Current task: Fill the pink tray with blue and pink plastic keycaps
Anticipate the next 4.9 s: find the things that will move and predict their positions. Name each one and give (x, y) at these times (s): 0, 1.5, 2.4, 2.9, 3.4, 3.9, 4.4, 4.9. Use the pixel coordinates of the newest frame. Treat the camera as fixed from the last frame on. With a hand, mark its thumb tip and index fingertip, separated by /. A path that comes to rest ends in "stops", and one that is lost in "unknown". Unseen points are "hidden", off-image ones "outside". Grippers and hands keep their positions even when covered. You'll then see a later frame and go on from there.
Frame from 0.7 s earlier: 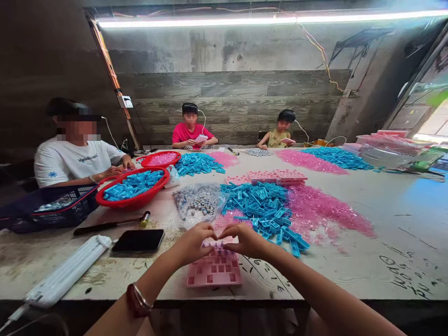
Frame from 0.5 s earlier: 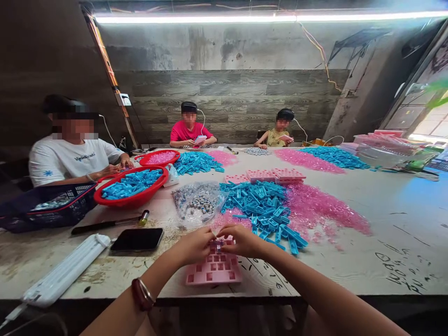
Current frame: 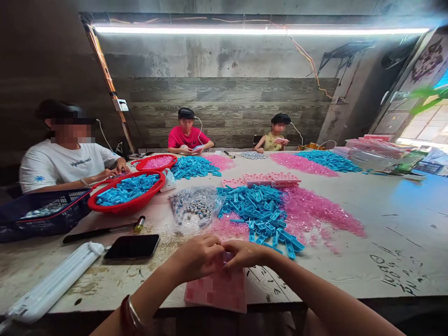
pink plastic keyboard tray: (216, 279) (208, 275) (207, 279) (221, 275) stops
left hand: (214, 261)/(225, 257) (184, 221)/(185, 226) (179, 221)/(184, 222) (180, 222)/(183, 221) (174, 221)/(181, 223) (177, 223)/(181, 227) (179, 223)/(182, 225) (192, 242)/(196, 238)
right hand: (224, 275)/(219, 265) (232, 246)/(224, 242) (224, 269)/(217, 268) (236, 256)/(227, 258) (205, 258)/(212, 249) (206, 265)/(213, 255) (208, 267)/(211, 256) (238, 256)/(229, 256)

